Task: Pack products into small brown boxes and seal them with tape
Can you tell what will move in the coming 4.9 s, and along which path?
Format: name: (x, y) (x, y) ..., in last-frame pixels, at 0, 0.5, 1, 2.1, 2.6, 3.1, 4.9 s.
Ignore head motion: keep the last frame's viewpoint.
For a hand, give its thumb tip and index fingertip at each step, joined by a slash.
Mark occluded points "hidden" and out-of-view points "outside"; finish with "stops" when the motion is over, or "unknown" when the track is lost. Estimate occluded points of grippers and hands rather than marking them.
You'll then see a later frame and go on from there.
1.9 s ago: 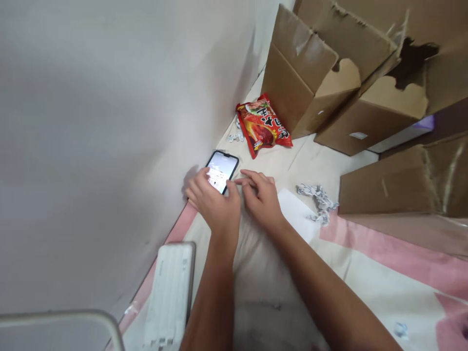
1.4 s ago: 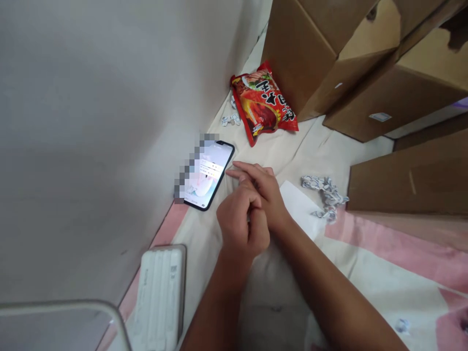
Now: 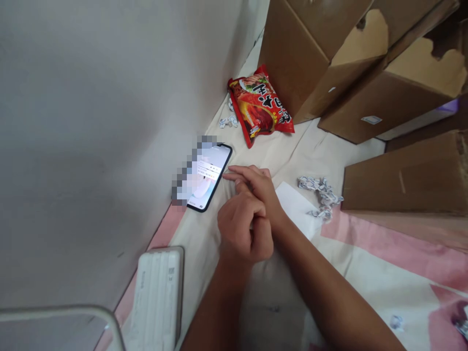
small brown box with open flaps: (322, 59) (322, 59) (322, 59) (322, 59) (322, 59) (322, 59) (284, 64)
left hand: (254, 212)/(261, 224) (258, 212)/(265, 223) (258, 212)/(264, 222) (260, 210)/(265, 221) (264, 212)/(268, 223) (274, 214)/(275, 224) unknown

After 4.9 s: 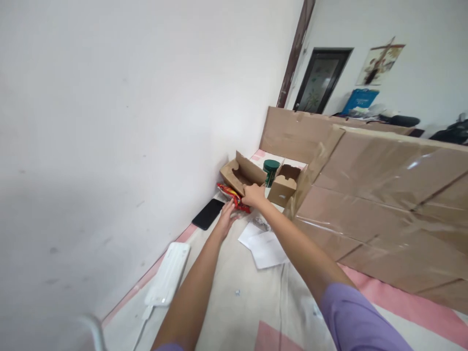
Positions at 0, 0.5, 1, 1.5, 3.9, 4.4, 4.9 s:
small brown box with open flaps: (244, 176) (267, 161) (354, 263) (364, 324) (331, 344) outside (318, 341)
red instant noodle packet: hidden (238, 186) (280, 273) outside outside hidden hidden
right hand: (241, 197)/(245, 190) (273, 218)/(283, 182) outside outside outside outside outside

